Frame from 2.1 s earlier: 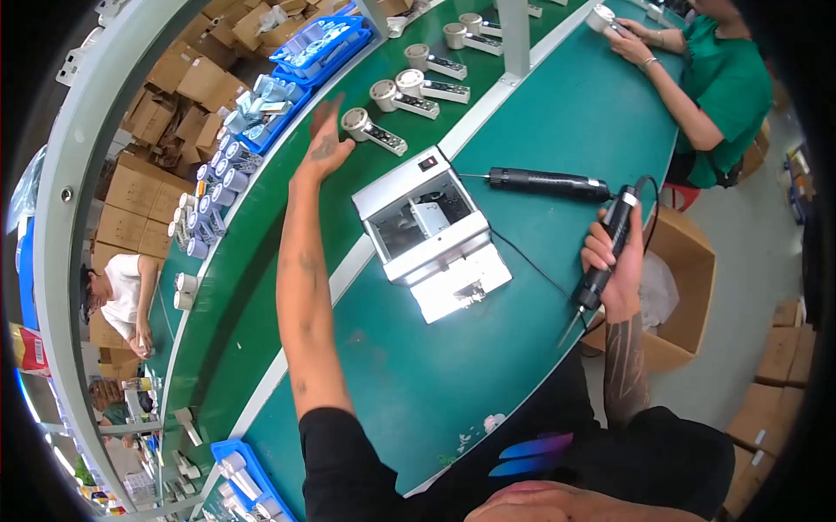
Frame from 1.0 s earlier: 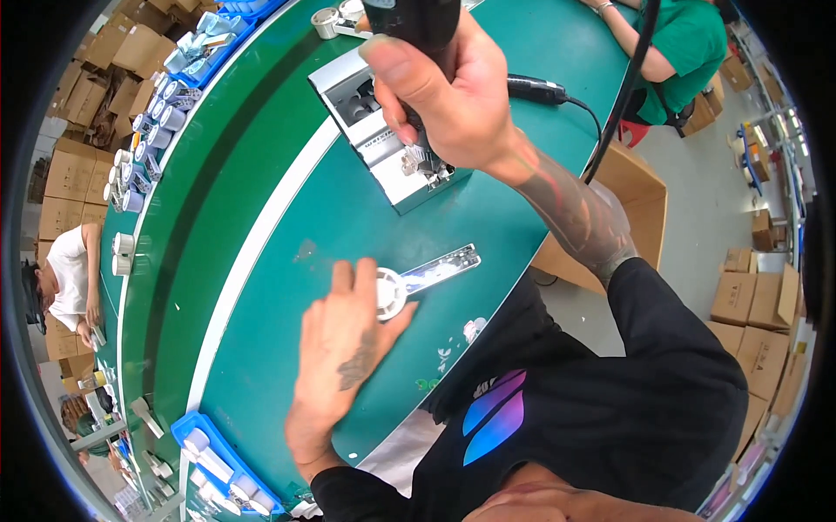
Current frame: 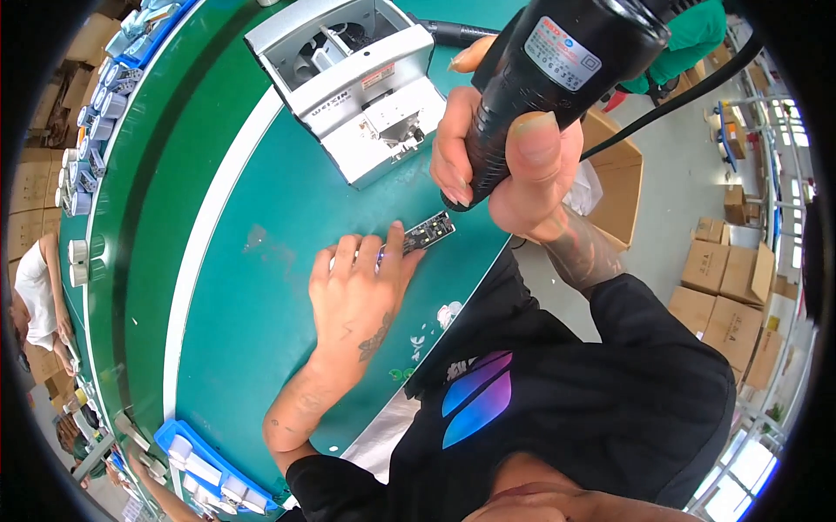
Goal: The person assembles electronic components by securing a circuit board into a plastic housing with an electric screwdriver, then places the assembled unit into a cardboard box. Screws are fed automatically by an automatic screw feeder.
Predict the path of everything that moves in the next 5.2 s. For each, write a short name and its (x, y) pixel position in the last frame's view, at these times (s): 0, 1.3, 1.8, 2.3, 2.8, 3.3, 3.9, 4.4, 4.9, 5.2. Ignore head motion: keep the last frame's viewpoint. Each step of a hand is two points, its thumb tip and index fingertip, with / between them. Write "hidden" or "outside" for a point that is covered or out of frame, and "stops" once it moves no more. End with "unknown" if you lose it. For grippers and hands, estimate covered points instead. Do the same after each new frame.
black electric screwdriver: (538, 89) outside (528, 70) (574, 143) (459, 9) (410, 58) (332, 102) (565, 30) (429, 21) (408, 99)
white plastic housing with circuit board: (405, 244) (393, 230) (395, 227) (393, 230) (404, 225) (387, 241) (373, 259) (392, 239) (388, 241) (375, 262)
left hand: (410, 257)/(395, 230) (403, 244)/(385, 217) (402, 243)/(385, 216) (404, 244)/(386, 215) (418, 244)/(393, 207) (382, 275)/(344, 218) (384, 277)/(352, 243) (384, 271)/(351, 215) stops
right hand: (553, 139)/(445, 56) (325, 7)/outside (554, 122)/(435, 58) (549, 230)/(473, 120) outside (359, 111)/(327, 54) (309, 224)/(276, 127) (583, 29)/outside (461, 20)/(345, 20) (433, 201)/(316, 117)

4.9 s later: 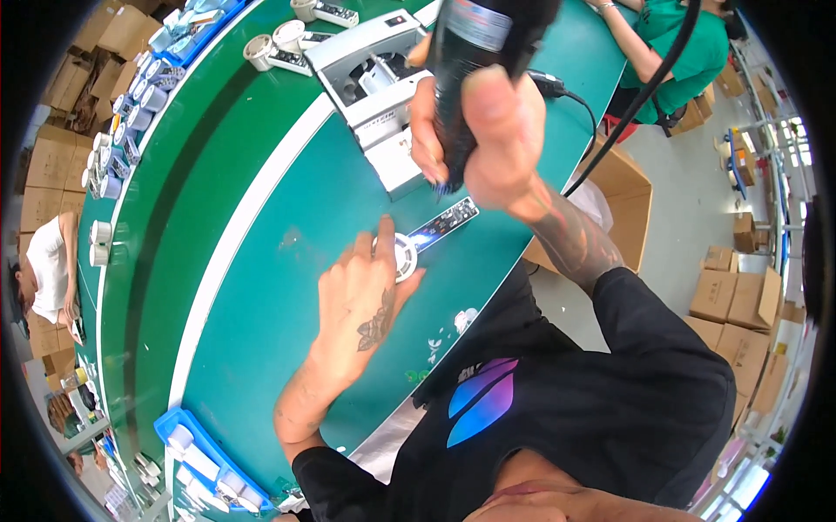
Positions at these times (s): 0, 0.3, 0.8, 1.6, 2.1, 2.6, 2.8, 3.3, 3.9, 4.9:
black electric screwdriver: (473, 65) (457, 120) (480, 136) (591, 142) (527, 169) (609, 89) (523, 23) (548, 77) (534, 99) (522, 91)
white plastic housing with circuit board: (423, 238) (410, 255) (409, 258) (329, 287) (168, 207) stops
white plastic housing with circuit board: (276, 55) (276, 55) (276, 55) (276, 55) (276, 55) (275, 106) (374, 209) (426, 239) (430, 236) (422, 234)
left hand: (410, 276)/(384, 224) (412, 276)/(386, 223) (413, 277)/(387, 224) (314, 303)/(300, 270) (191, 154)/(166, 153) (218, 190)/(205, 147) (306, 271)/(282, 231) (423, 273)/(396, 224) (430, 257)/(426, 228) (420, 253)/(414, 226)
right hand: (498, 71)/(406, 54) (478, 179)/(378, 128) (503, 205)/(396, 141) (648, 142)/(568, 105) (562, 145)/(506, 148) (662, 99)/(538, 48) (604, 43)/outside (600, 118)/(461, 57) (576, 137)/(468, 93) (569, 119)/(441, 77)

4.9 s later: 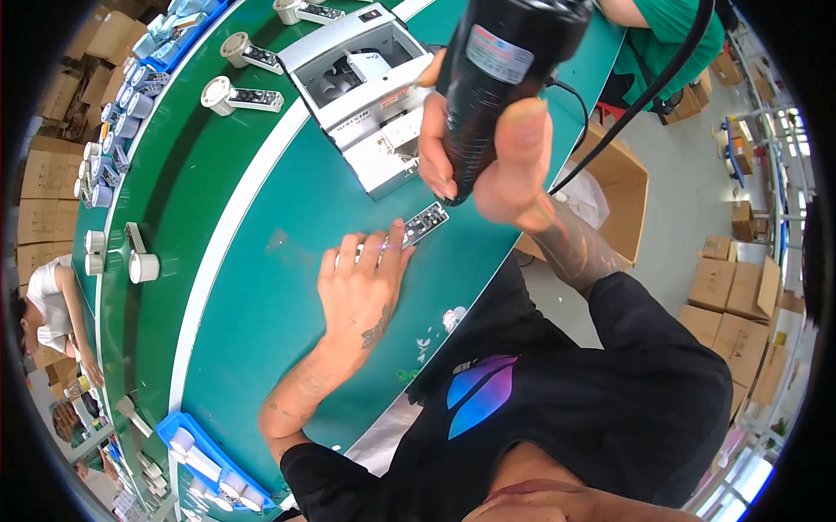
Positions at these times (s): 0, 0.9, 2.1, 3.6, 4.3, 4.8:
black electric screwdriver: (494, 85) (548, 129) (374, 114) (427, 118) (483, 140) (487, 190)
white plastic housing with circuit board: (402, 236) (408, 231) (394, 255) (389, 257) (380, 261) (367, 267)
left hand: (405, 253)/(398, 226) (408, 249)/(405, 221) (400, 275)/(369, 231) (398, 266)/(374, 224) (400, 270)/(373, 223) (401, 270)/(383, 221)
right hand: (543, 115)/(411, 73) (624, 191)/(474, 123) (424, 170)/(320, 143) (464, 160)/(361, 132) (546, 194)/(376, 144) (513, 292)/(398, 209)

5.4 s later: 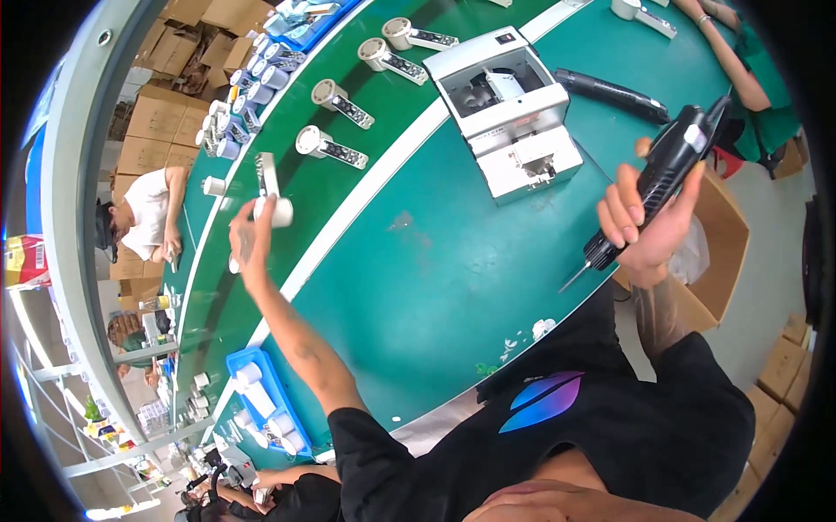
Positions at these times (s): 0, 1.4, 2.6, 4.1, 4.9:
black electric screwdriver: (656, 180) (606, 111) (546, 77) (635, 149) (639, 98)
white plastic housing with circuit board: (238, 258) (261, 259) stops
white plastic housing with circuit board: (329, 147) (512, 238) (515, 239) (515, 240) (528, 242)
left hand: (274, 203)/(261, 205) (498, 260)/(478, 242) (497, 258)/(480, 243) (502, 260)/(481, 245) (519, 264)/(495, 231)
right hand: (701, 165)/(640, 143) (643, 131)/(548, 94) (566, 101)/(511, 44) (689, 189)/(574, 120) (715, 161)/(563, 95)

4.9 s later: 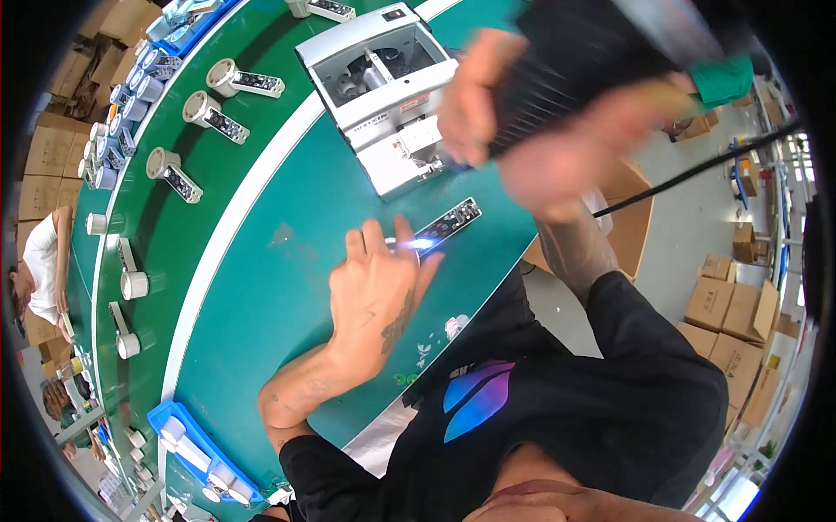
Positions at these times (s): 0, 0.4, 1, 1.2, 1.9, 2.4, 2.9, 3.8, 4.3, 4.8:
black electric screwdriver: (581, 65) (475, 86) (430, 133) (421, 139) (459, 64) (446, 145) (524, 255) (554, 179) (544, 185) (522, 177)
white plastic housing with circuit board: (428, 238) (417, 243) (411, 252) (412, 253) (423, 246) (401, 257) (378, 268) (125, 287) stops
white plastic housing with circuit board: (174, 174) (174, 174) (174, 174) (174, 174) (174, 174) (174, 174) (174, 174) (174, 174) (134, 200) (195, 313)
white plastic housing with circuit board: (214, 116) (214, 116) (214, 116) (214, 116) (214, 116) (214, 116) (214, 116) (214, 116) (154, 173) (216, 295)
left hand: (420, 262)/(388, 230) (406, 283)/(371, 229) (406, 284)/(375, 241) (406, 283)/(384, 247) (403, 281)/(387, 226) (405, 283)/(391, 249) (401, 281)/(395, 243) (148, 188)/(156, 211) (183, 185)/(166, 202) (237, 320)/(219, 333)
right hand: (677, 138)/(476, 64) (555, 107)/(388, 79) (487, 188)/(355, 142) (476, 217)/(354, 142) (554, 67)/(390, 50) (504, 194)/(372, 153) (553, 319)/(419, 232) (602, 162)/(531, 154) (582, 164)/(516, 165) (560, 156)/(497, 161)

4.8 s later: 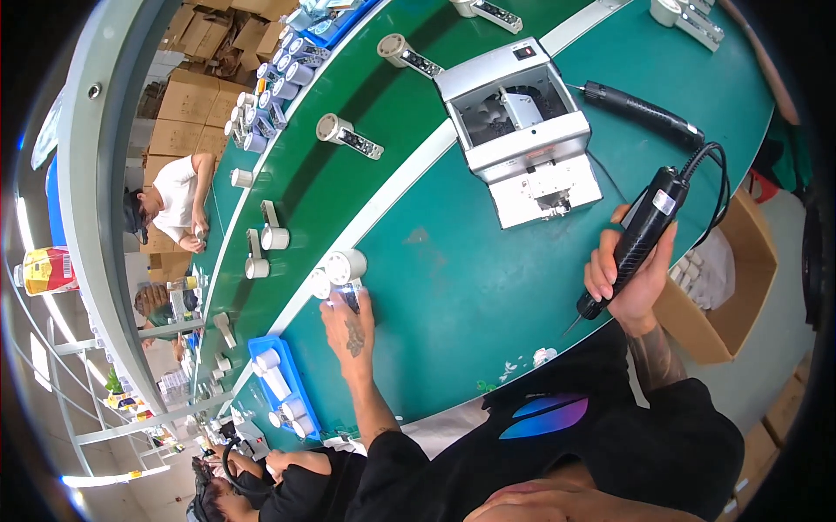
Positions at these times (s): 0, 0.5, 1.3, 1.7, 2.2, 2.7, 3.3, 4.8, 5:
black electric screwdriver: (637, 238) (649, 234) (580, 154) (585, 158) (582, 164) (581, 145) (597, 180) (477, 177) (481, 180)
white plastic housing with circuit board: (347, 136) (330, 158) (505, 268) (520, 259) (524, 259) (527, 261) (526, 263) (502, 276) (502, 276)
left hand: (362, 292)/(343, 298) (322, 159)/(333, 126) (504, 290)/(487, 257) (529, 270)/(523, 241) (529, 271)/(523, 249) (530, 275)/(519, 262) (531, 274)/(522, 260) (494, 297)/(486, 244) (493, 299)/(490, 253)
right hand: (677, 223)/(618, 216) (695, 221)/(622, 221) (606, 213)/(527, 118) (601, 193)/(546, 145) (596, 223)/(534, 153) (697, 203)/(538, 139) (627, 204)/(550, 150) (497, 238)/(442, 165) (491, 237)/(444, 167)

